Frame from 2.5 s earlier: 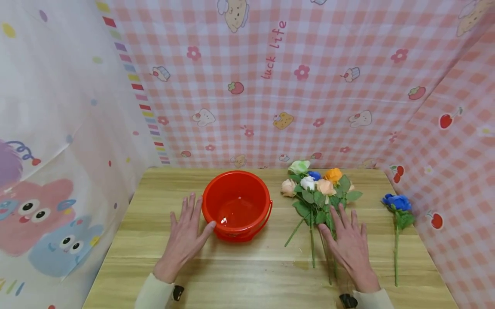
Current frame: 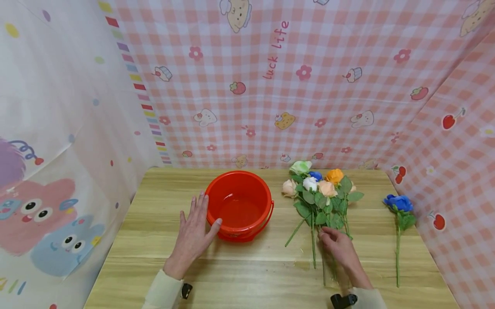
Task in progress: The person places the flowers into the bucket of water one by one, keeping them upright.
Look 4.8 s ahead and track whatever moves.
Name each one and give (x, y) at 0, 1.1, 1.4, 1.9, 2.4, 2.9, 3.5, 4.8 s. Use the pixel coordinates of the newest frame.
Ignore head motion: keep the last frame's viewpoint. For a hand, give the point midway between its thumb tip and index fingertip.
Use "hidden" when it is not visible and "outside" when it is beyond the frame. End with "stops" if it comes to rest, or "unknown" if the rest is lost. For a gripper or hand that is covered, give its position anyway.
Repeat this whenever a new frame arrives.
white rose: (310, 184) (310, 180) (317, 173) (323, 158) (322, 143) (312, 128) (296, 109) (241, 104)
right hand: (317, 227) (316, 229) (318, 226) (317, 216) (312, 205) (302, 195) (289, 180) (250, 173)

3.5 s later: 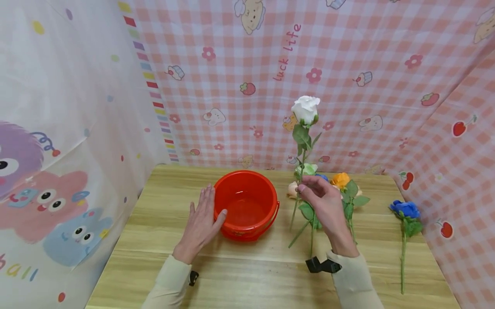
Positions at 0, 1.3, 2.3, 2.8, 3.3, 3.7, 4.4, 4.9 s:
white rose: (306, 111) (251, 105) (231, 129) (221, 133) (215, 140) (213, 144) (211, 149) (217, 152)
right hand: (296, 181) (257, 173) (245, 186) (239, 188) (236, 192) (235, 194) stops

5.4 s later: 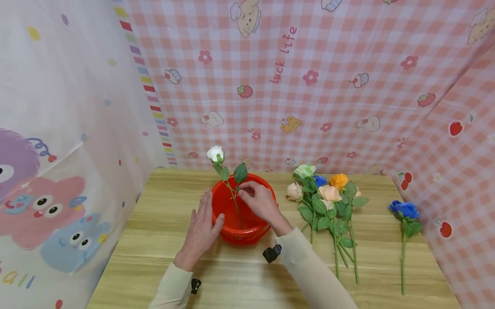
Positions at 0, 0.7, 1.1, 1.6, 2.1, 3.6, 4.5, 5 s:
right hand: (238, 188) (258, 188) (271, 194) (290, 201) (306, 208) (345, 219) (347, 222) (348, 224)

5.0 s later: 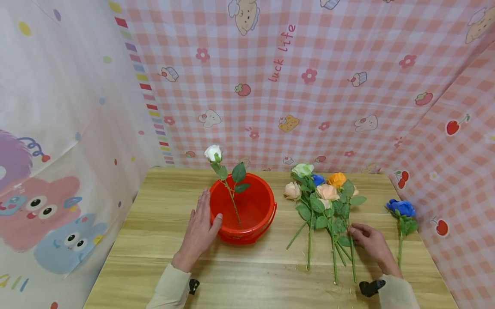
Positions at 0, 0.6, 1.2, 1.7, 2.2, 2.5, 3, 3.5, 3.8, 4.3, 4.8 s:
orange rose: (336, 180) (337, 180) (337, 180) (341, 175) (348, 166) (352, 161) (350, 152) (345, 142) (342, 136) (333, 126) (316, 117)
right hand: (345, 223) (345, 225) (346, 225) (348, 221) (350, 218) (351, 214) (347, 208) (342, 203) (337, 200) (327, 193) (312, 187)

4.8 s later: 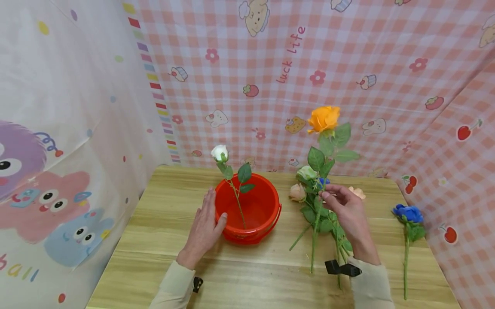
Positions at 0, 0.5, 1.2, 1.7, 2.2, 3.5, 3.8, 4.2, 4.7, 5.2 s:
orange rose: (324, 119) (300, 110) (285, 96) (278, 97) (267, 111) (226, 136) (221, 140) (223, 143) stops
right hand: (318, 189) (299, 182) (280, 172) (270, 171) (262, 177) (241, 190) (239, 193) (238, 196) (239, 197) (242, 189)

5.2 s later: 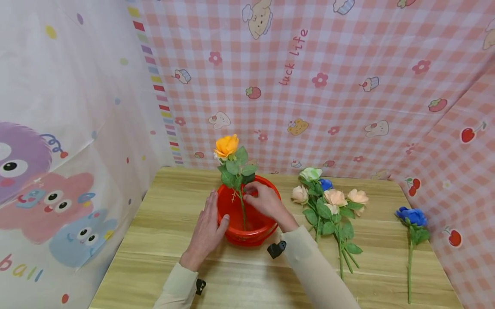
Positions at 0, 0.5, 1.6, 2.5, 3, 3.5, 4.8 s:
right hand: (244, 190) (262, 192) (332, 210) (369, 230) (395, 241) (407, 247) (380, 248)

